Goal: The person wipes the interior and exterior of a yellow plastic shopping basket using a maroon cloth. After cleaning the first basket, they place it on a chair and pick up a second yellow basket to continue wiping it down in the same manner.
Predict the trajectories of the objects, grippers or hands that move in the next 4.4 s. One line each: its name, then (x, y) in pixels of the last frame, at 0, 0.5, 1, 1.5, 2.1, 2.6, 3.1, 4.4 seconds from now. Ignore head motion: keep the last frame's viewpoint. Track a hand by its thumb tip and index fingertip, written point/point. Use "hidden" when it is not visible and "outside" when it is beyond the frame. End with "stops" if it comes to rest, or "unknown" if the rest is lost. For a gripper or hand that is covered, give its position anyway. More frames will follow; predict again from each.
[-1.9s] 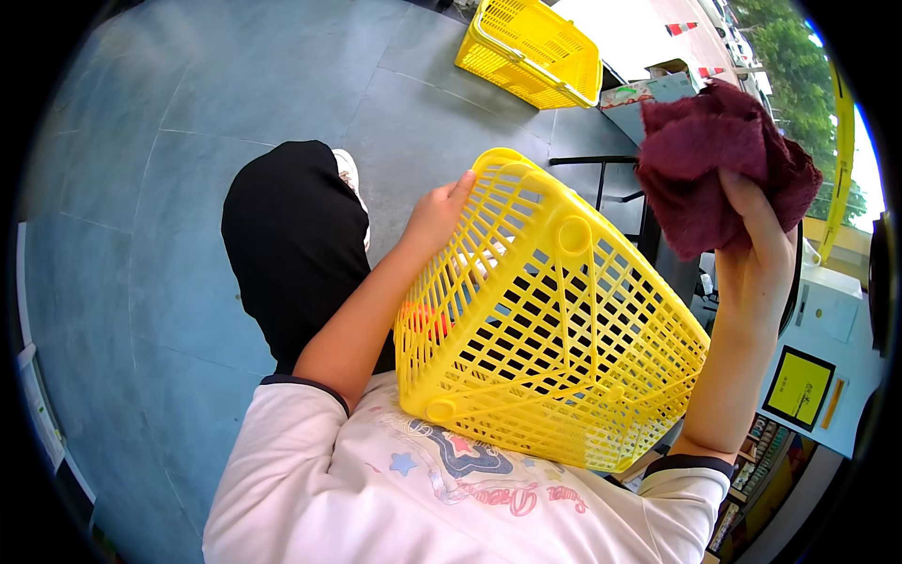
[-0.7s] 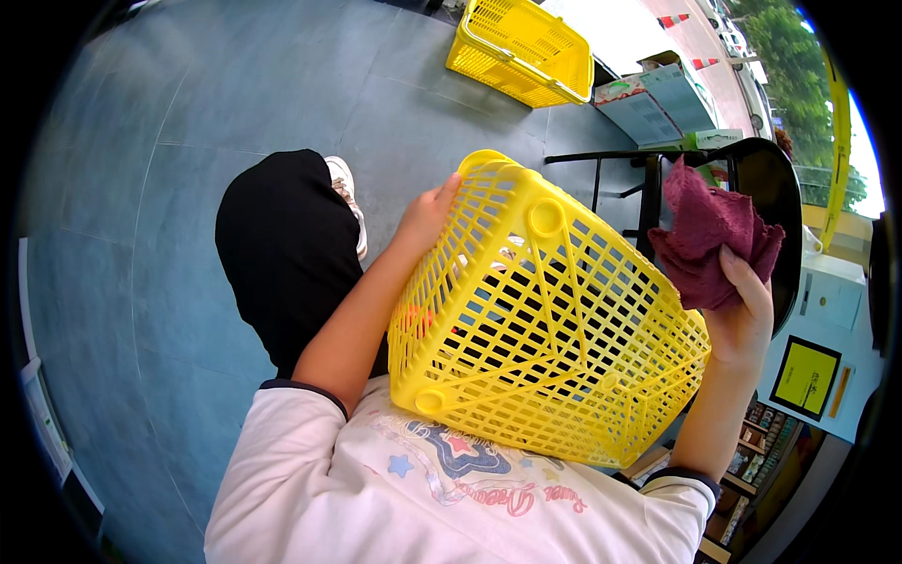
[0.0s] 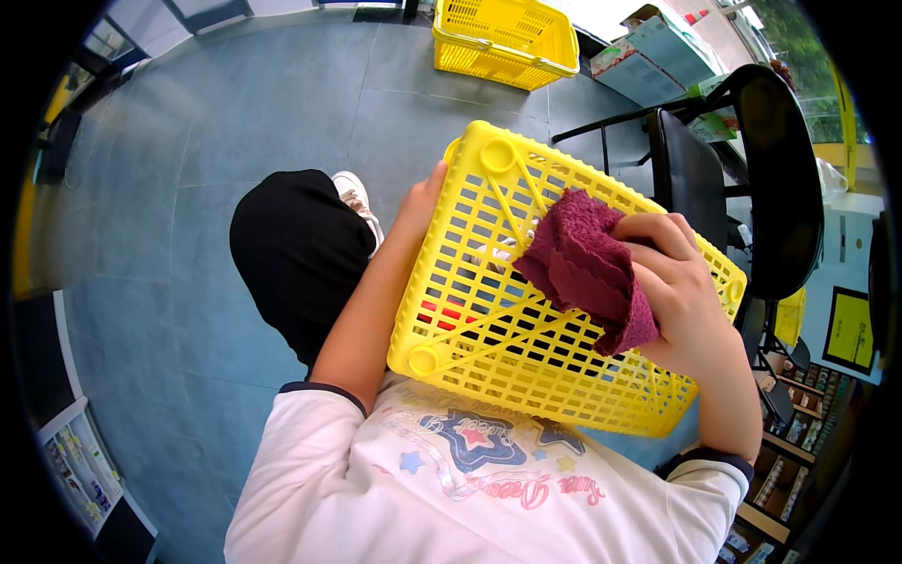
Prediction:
yellow plastic shopping basket: (557, 289) (548, 279) (541, 261) (521, 252) (480, 227) (408, 228) (391, 223) (387, 213)
maroon cloth: (589, 268) (763, 347) (722, 320) (703, 296) (648, 233) (605, 199) (470, 205) (449, 199)
left hand: (442, 162)/(460, 185) (421, 180)/(431, 201) (386, 206)/(399, 224) (329, 171)/(353, 185) (279, 184)/(306, 185) (247, 208)/(265, 208) (252, 216)/(266, 223) (308, 257)/(326, 232)
right hand: (607, 314)/(602, 275) (767, 363)/(776, 325) (721, 328)/(717, 294) (694, 304)/(687, 274) (644, 235)/(630, 213) (614, 198)/(612, 183) (463, 220)/(465, 193) (434, 211)/(431, 188)

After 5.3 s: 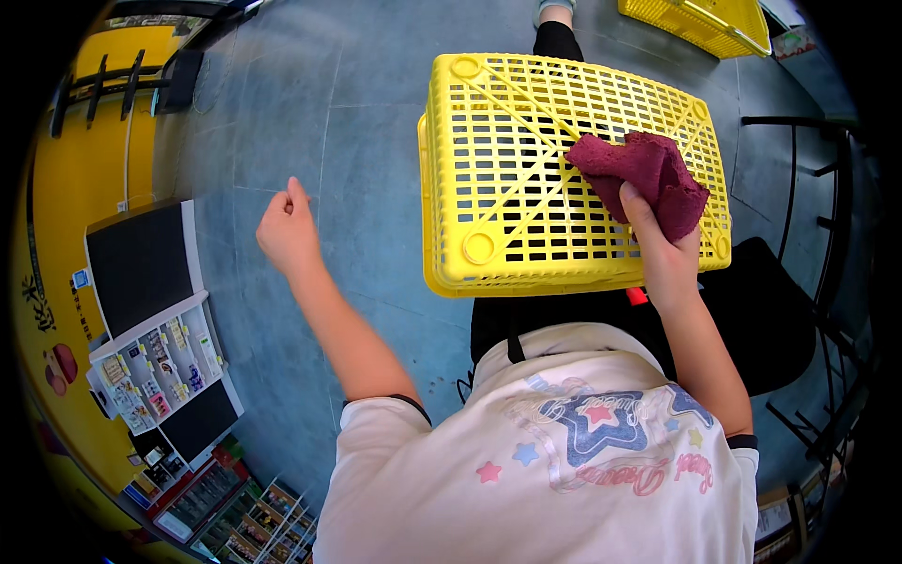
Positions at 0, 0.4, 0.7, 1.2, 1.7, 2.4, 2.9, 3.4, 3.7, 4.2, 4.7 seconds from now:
maroon cloth: (643, 180) (647, 180) (650, 179) (653, 175) (652, 171) (656, 159) (544, 231) (543, 253) (581, 188) (535, 259) (613, 169)
left hand: (309, 199)/(284, 180) (349, 189)/(347, 190) (452, 251)/(451, 242) (487, 288)/(496, 289) (439, 200)/(462, 184) (424, 170)/(445, 176) (427, 171)/(438, 183) (431, 177)/(445, 189) stops

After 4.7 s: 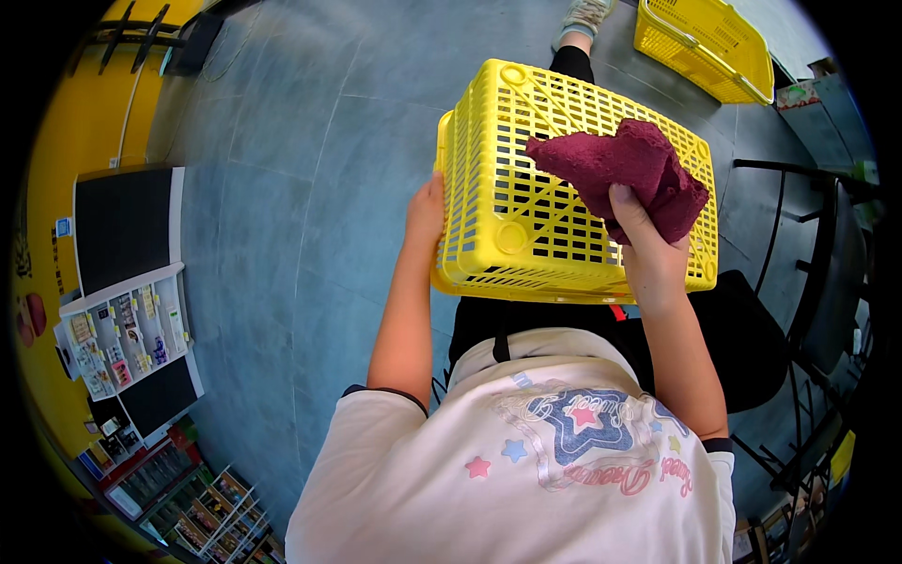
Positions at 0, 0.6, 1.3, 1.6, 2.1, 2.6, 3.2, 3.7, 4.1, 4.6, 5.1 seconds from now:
maroon cloth: (627, 175) (566, 241) (537, 241) (535, 252) (582, 234) (579, 245) (550, 251) (562, 270) (547, 252) (657, 215) (589, 267)
right hand: (606, 191)/(607, 160) (544, 287)/(551, 240) (520, 281)/(527, 234) (525, 306)/(522, 255) (553, 265)/(569, 206) (536, 279)/(529, 241) (527, 292)/(520, 258) (563, 309)/(553, 276) (553, 276)/(542, 253) (644, 237)/(647, 191) (545, 320)/(568, 247)

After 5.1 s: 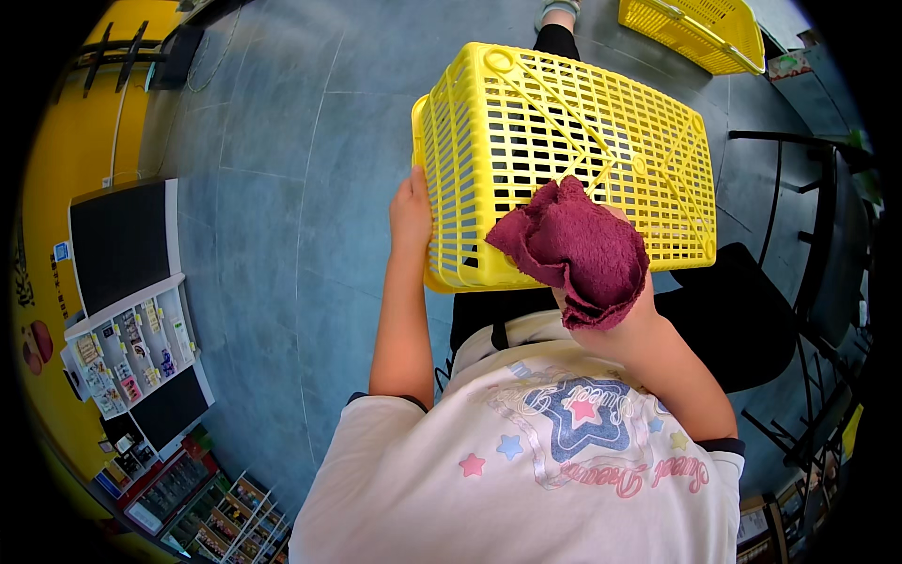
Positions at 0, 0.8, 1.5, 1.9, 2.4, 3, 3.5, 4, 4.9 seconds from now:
maroon cloth: (576, 250) (560, 243) (525, 252) (591, 197) (512, 230) (521, 210) (630, 142) (559, 186) (788, 209)
right hand: (534, 307)/(551, 230) (546, 293)/(533, 252) (514, 315)/(501, 264) (566, 231)/(568, 179) (506, 283)/(498, 244) (519, 253)/(509, 216) (606, 159)/(606, 126) (544, 230)/(537, 188) (784, 200)/(784, 188)

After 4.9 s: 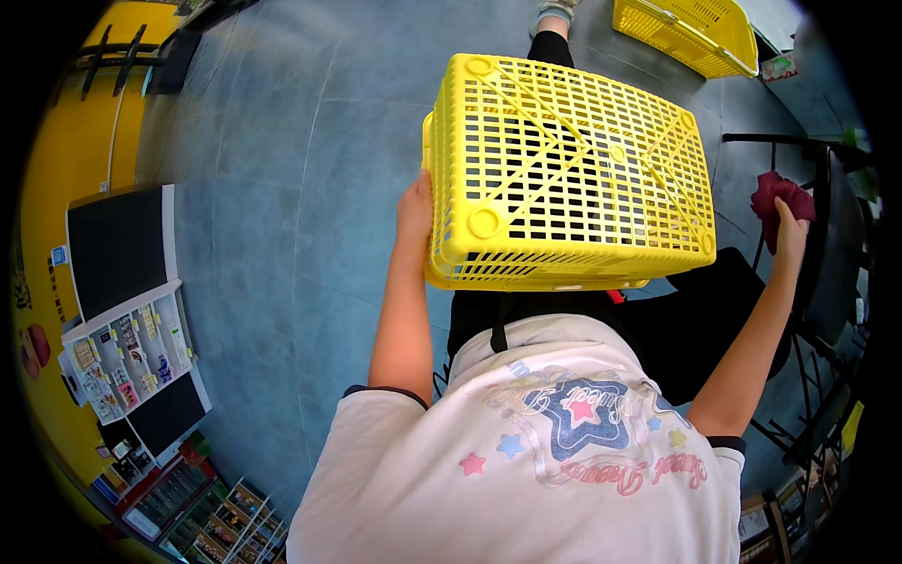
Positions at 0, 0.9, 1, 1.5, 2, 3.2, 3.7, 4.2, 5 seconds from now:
yellow plastic shopping basket: (567, 173) (568, 178) (569, 179) (575, 178) (571, 178) (581, 217) (574, 200) (576, 262) (670, 325)
maroon cloth: (779, 204) (501, 216) (496, 214) (519, 192) (569, 215) (790, 243) (772, 223) (803, 167) (836, 237)
left hand: (420, 174)/(442, 182) (417, 172)/(443, 175) (421, 171)/(445, 177) (444, 165)/(458, 158) (463, 188)/(465, 177) (421, 218)/(421, 204) (424, 224)/(424, 210) (410, 231)/(411, 214) (740, 217)/(704, 185)
right hand: (775, 196)/(774, 184) (510, 260)/(497, 225) (517, 253)/(515, 221) (511, 254)/(506, 222) (564, 261)/(555, 215) (793, 258)/(784, 225) (770, 230)/(768, 204) (822, 169)/(812, 138) (842, 247)/(843, 214)

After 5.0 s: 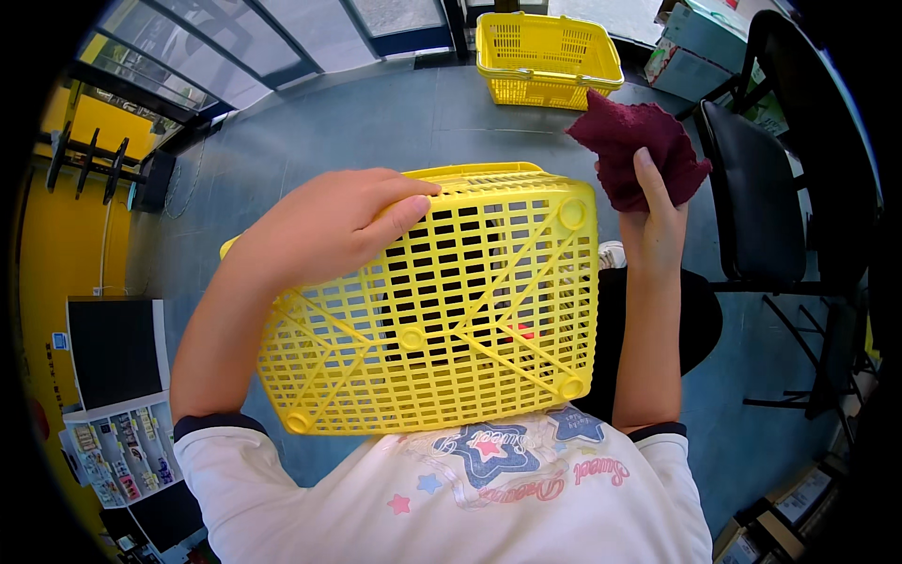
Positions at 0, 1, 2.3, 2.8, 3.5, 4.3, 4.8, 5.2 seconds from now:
yellow plastic shopping basket: (423, 303) (385, 312) (411, 299) stops
maroon cloth: (638, 149) (632, 191) (390, 277) (380, 280) (376, 277) (425, 279) (396, 296) (388, 298)
left hand: (419, 199)/(429, 194) (422, 168)/(419, 186) (451, 163)/(458, 188) (447, 166)/(458, 186) (446, 168)/(457, 186) (443, 171)/(460, 179) unknown
right hand: (639, 151)/(645, 124) (668, 189)/(642, 161) (391, 312)/(372, 285) (387, 315)/(367, 286) (389, 308)/(363, 285) (410, 318)/(400, 280) (395, 338)/(375, 307) (388, 338)/(368, 305)

